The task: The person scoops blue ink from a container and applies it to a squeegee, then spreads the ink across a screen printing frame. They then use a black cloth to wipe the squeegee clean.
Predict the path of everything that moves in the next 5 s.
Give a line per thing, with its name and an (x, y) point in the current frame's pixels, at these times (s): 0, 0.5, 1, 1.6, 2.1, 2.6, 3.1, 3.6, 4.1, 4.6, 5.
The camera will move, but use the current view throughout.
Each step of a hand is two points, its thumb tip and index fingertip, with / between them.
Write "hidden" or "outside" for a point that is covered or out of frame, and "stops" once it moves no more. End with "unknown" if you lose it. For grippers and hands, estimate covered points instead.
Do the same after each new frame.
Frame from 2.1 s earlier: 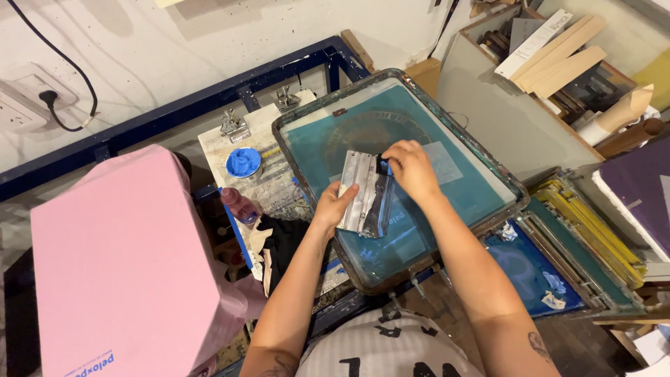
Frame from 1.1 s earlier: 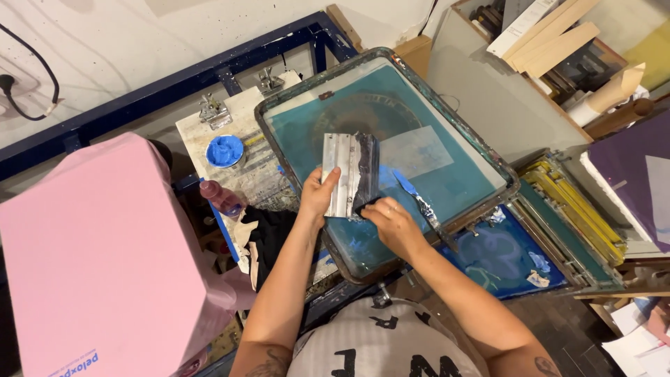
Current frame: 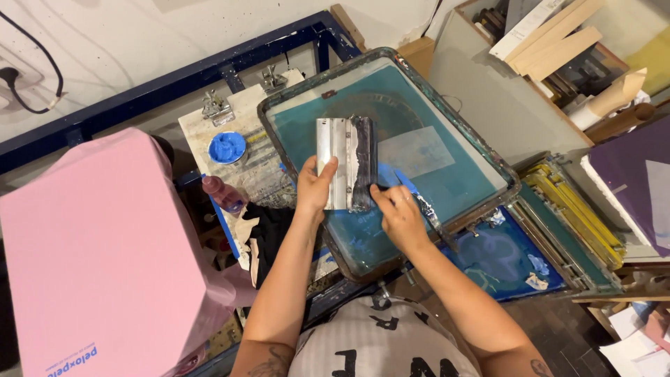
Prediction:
metal-handled squeegee: (347, 163) (343, 157) (364, 170) (363, 176) (369, 161) (346, 153) (355, 154) (379, 177) (381, 181) (353, 165) (335, 150)
small black wiping cloth: (378, 190) (384, 212) (409, 125) (397, 133) (420, 143) (402, 176) (398, 171) (420, 138) (420, 143) (388, 202) (405, 214)
left hand: (331, 158)/(327, 159) (328, 154)/(336, 165) (354, 170)/(383, 172) (351, 182)/(376, 187) (310, 167)/(363, 183) (349, 153)/(322, 143) (369, 161)/(346, 148) (383, 185)/(365, 175) (388, 184)/(369, 171) (356, 162)/(342, 159) (333, 146)/(320, 143)
right hand: (388, 201)/(373, 189) (402, 217)/(387, 210) (413, 115)/(413, 111) (409, 140)/(400, 124) (416, 139)/(418, 132) (399, 170)/(402, 171) (401, 161)/(405, 164) (418, 135)/(423, 128) (423, 137)/(422, 132) (400, 200)/(392, 193) (414, 212)/(410, 205)

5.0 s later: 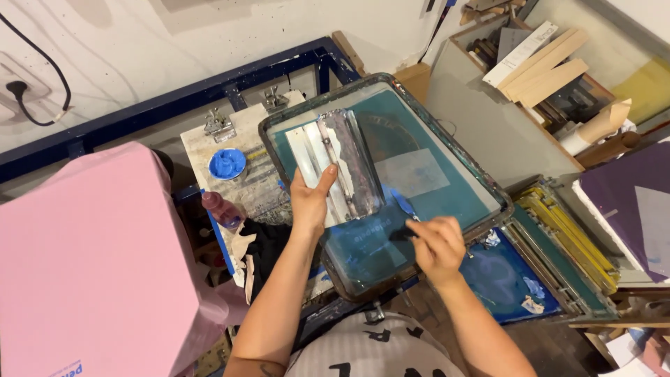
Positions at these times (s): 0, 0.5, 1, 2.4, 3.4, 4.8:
metal-handled squeegee: (335, 168) (358, 181) (373, 189) (382, 205) (344, 173) (360, 205)
small black wiping cloth: (403, 231) (420, 205) (425, 205) (431, 181) (400, 217) (436, 126)
left hand: (334, 164)/(321, 161) (349, 181)/(341, 177) (373, 190)/(358, 182) (382, 222)/(362, 220) (334, 177)/(323, 169) (354, 191)/(391, 197)
right hand: (412, 230)/(407, 223) (421, 198)/(416, 201) (419, 202)/(422, 205) (432, 177)/(439, 180) (400, 215)/(410, 212) (430, 124)/(442, 123)

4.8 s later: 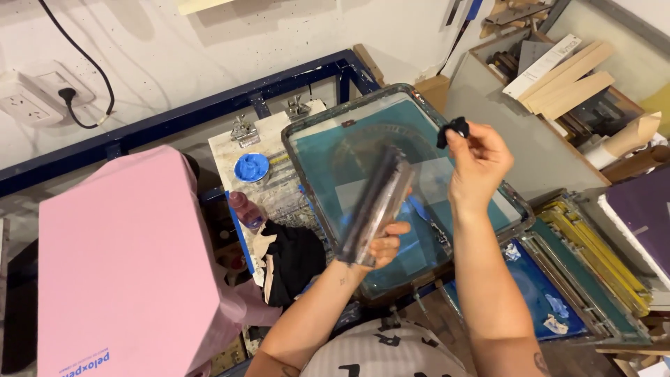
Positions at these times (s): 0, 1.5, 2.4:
metal-handled squeegee: (376, 206) (145, 118) (227, 157)
small black wiping cloth: (452, 131) (450, 234) (440, 238)
left hand: (370, 193)/(406, 199) (139, 116)/(110, 115) (218, 154)/(206, 161)
right hand: (447, 129)/(458, 128) (459, 234)/(470, 232) (443, 250)/(458, 251)

